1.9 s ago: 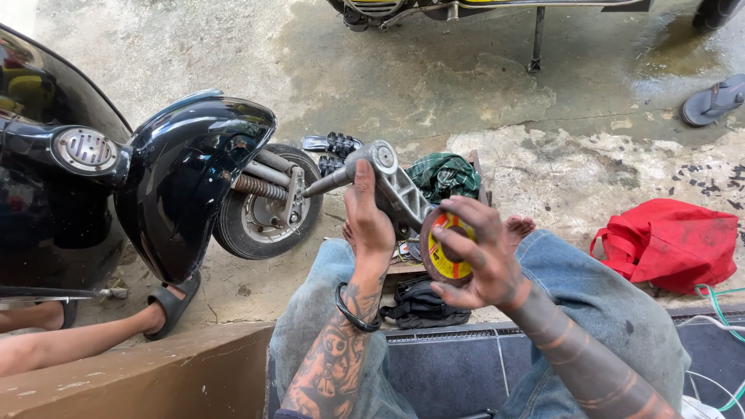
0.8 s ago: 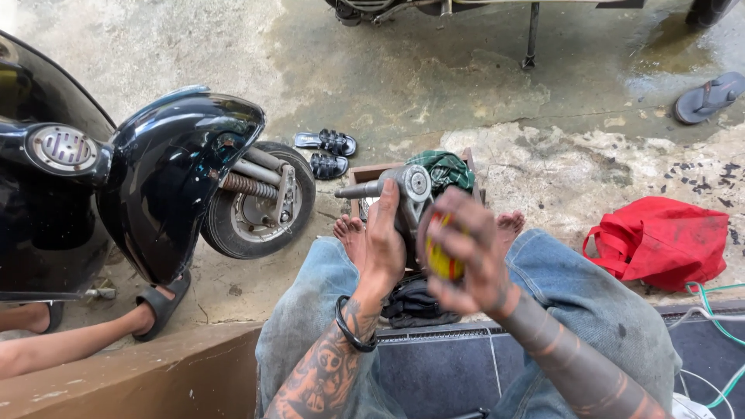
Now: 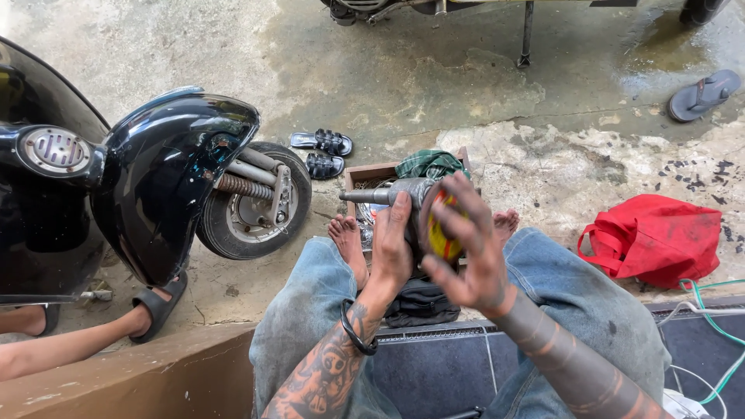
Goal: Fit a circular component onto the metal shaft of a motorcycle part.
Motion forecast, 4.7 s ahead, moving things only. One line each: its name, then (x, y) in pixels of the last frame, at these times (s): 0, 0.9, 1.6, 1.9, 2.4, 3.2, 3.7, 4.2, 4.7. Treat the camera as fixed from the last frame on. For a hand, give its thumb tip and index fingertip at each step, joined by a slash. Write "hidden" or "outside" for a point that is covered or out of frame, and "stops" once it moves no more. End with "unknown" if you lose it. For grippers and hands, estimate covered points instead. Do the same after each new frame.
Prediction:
gray metal suspension arm with shaft: (412, 207) (426, 226) (416, 236) (419, 238) (415, 242) (416, 238) (436, 248) (425, 230) (417, 228)
grinding disc with yellow label: (442, 226) (497, 169) (434, 221) (454, 218) (456, 219) (486, 170) (520, 204) (500, 214) (484, 221)
left hand: (406, 194)/(418, 238) (401, 179)/(437, 190) (411, 182)/(439, 194) (412, 185)/(434, 197) (410, 187)/(416, 200) (417, 188)/(427, 204) (435, 195)/(448, 235) (435, 210)/(425, 244) (431, 200)/(413, 244)
right hand: (428, 263)/(431, 206) (528, 143)/(507, 143) (429, 241)/(412, 225) (445, 229)/(431, 212) (444, 233)/(431, 217) (487, 182)/(465, 162) (525, 190)/(536, 174) (504, 202)/(521, 168) (492, 203)/(502, 167)

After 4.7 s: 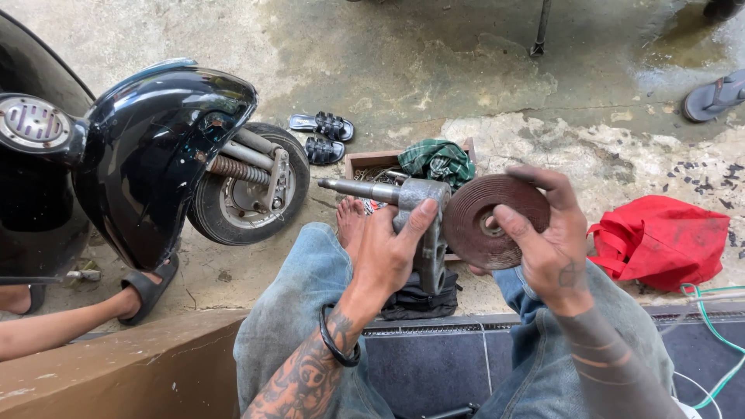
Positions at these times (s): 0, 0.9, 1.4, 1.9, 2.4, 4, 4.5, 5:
gray metal suspension arm with shaft: (426, 228) (417, 235) (398, 252) (409, 249) (448, 201) (413, 197) (450, 178) (453, 198)
grinding disc with yellow label: (496, 222) (485, 213) (461, 214) (485, 182) (520, 147) (446, 152) (564, 123) (509, 182)
left hand: (444, 200)/(420, 245) (432, 213)/(418, 250) (399, 220)/(403, 250) (411, 216)/(418, 248) (460, 153)/(474, 177) (441, 126)/(449, 111) (427, 124)/(459, 148) (437, 142)/(472, 147)
right hand: (505, 204)/(518, 167) (482, 196)/(493, 162) (460, 204)/(462, 172) (496, 172)/(511, 148) (543, 154)/(524, 130) (410, 176)/(449, 150) (518, 148)/(564, 86) unknown

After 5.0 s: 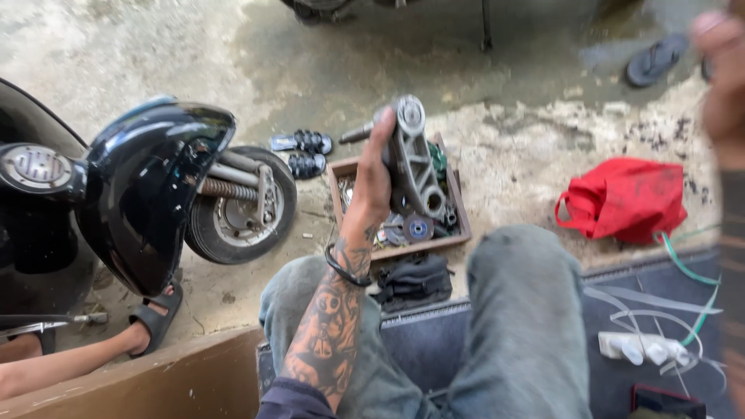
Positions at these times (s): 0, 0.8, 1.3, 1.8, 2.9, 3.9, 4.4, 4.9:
gray metal suspension arm with shaft: (413, 157) (394, 207) (389, 189) (397, 182) (396, 181) (400, 192) (403, 210) (407, 183)
grinding disc with yellow label: (456, 138) (418, 209) (414, 213) (419, 202) (411, 220) (414, 236) (420, 196) (411, 219)
left hand: (389, 110)/(422, 115) (397, 170)/(423, 184) (402, 166)/(431, 179) (398, 156)/(429, 172) (388, 167)/(422, 180) (380, 170)/(408, 175) (384, 164)/(418, 172) (390, 170)/(425, 179)

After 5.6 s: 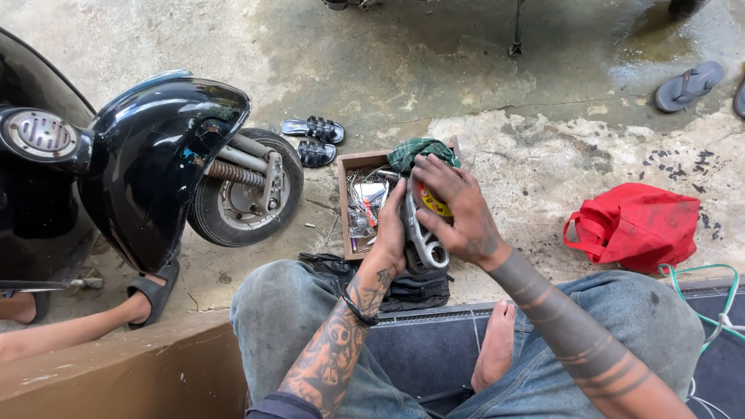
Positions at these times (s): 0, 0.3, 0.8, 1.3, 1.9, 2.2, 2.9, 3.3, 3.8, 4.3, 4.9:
gray metal suspension arm with shaft: (417, 225) (416, 223) (417, 224) (410, 223) (416, 224) (419, 225) (414, 207) (407, 220) (428, 172) (422, 200) (459, 208)
grinding disc with yellow label: (433, 194) (435, 205) (440, 205) (429, 224) (439, 214) (443, 210) (432, 231) (431, 220) (439, 209) (445, 202) (483, 195)
left hand: (405, 180)/(431, 175) (399, 174)/(428, 175) (399, 172)/(434, 179) (405, 177)/(436, 184) (406, 172)/(443, 181) (407, 175)/(443, 184) (410, 174)/(447, 183) (407, 174)/(442, 179) (428, 147)/(465, 156) (440, 141)/(473, 166) (464, 154)/(493, 176)
right hand: (413, 223)/(407, 178) (419, 227)/(409, 184) (419, 231)/(405, 189) (413, 245)/(404, 200) (417, 243)/(410, 195) (418, 240)/(415, 193) (411, 248)/(415, 201) (407, 244)/(413, 195) (414, 226)/(427, 177) (421, 210)/(442, 162) (460, 210)/(480, 163)

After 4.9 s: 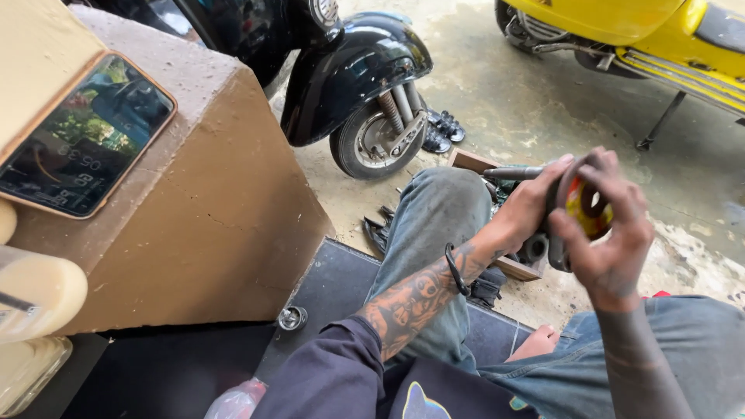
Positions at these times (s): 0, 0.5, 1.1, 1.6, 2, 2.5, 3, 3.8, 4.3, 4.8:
gray metal suspension arm with shaft: (545, 212) (520, 186) (492, 191) (480, 201) (474, 173) (470, 206) (473, 216) (466, 202) (476, 191) (471, 211)
grinding disc with yellow label: (585, 200) (551, 179) (526, 180) (509, 186) (487, 219) (498, 228) (504, 198) (498, 218) (489, 235) (498, 232)
left hand: (565, 158)/(585, 185) (529, 136)/(553, 150) (508, 136)/(528, 161) (489, 147)/(510, 163) (475, 142)/(502, 157) (484, 159)/(509, 174) (482, 157)/(508, 171) (468, 165)/(495, 174) (467, 172)/(493, 181) (479, 168)/(501, 176)
right hand: (558, 213)/(586, 168) (529, 191)/(551, 144) (493, 198)/(513, 152) (476, 204)/(493, 160) (461, 231)/(477, 185) (472, 234)/(491, 187) (476, 223)/(487, 177) (469, 241)/(481, 194) (466, 253)/(472, 204) (476, 244)/(477, 200)

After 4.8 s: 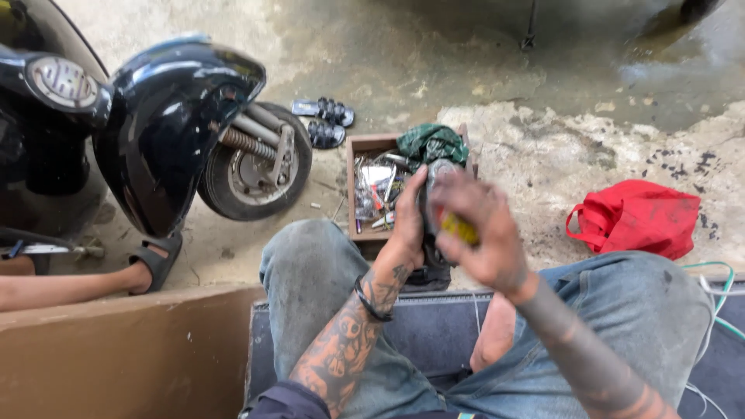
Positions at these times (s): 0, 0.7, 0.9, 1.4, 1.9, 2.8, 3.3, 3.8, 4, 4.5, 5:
gray metal suspension arm with shaft: (432, 200) (440, 176) (448, 178) (444, 219) (440, 218) (434, 230) (449, 180) (445, 220) stops
grinding disc with yellow label: (456, 220) (452, 219) (449, 230) (470, 209) (466, 209) (459, 210) (448, 225) (471, 204) (475, 218) (488, 238) (485, 228)
left hand: (434, 156)/(461, 162) (432, 161)/(464, 171) (440, 165)/(471, 175) (444, 167)/(470, 175) (448, 163)/(472, 173) (440, 176)/(466, 178) (435, 177)/(464, 178) (433, 169)/(464, 179) (438, 169)/(469, 181) (435, 164)/(465, 174) (440, 167)/(468, 180)
right hand: (435, 234)/(434, 189) (428, 239)/(431, 193) (423, 248)/(428, 200) (442, 227)/(448, 180) (437, 235)/(442, 192) (428, 241)/(435, 193) (423, 249)/(426, 204) (470, 197)/(487, 160) (477, 200)/(474, 189) (484, 191)/(474, 207) (488, 182)/(481, 198)

